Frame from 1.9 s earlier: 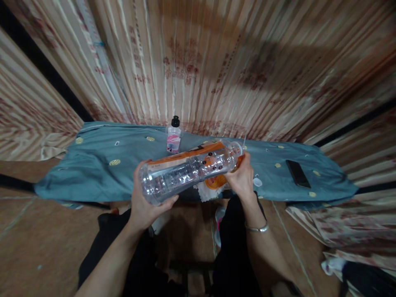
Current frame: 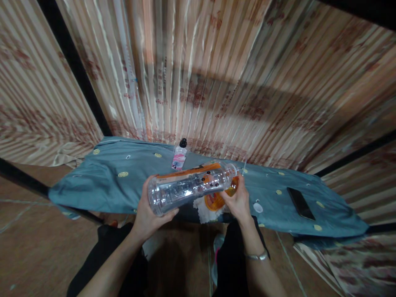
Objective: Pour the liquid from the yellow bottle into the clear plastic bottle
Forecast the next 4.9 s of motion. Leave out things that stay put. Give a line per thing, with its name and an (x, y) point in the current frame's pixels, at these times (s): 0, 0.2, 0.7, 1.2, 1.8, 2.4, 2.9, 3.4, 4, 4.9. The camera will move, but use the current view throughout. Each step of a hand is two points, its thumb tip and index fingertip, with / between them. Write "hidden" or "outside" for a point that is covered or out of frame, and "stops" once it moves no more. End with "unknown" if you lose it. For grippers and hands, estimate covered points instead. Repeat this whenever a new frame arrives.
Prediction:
left hand: (176, 205)/(156, 177) (176, 206)/(156, 177) (177, 206)/(156, 177) (177, 206)/(157, 176) (178, 206)/(157, 176) (177, 206)/(158, 180) (176, 207)/(159, 188) (177, 206)/(160, 187) (177, 207)/(161, 184) (178, 206)/(160, 187)

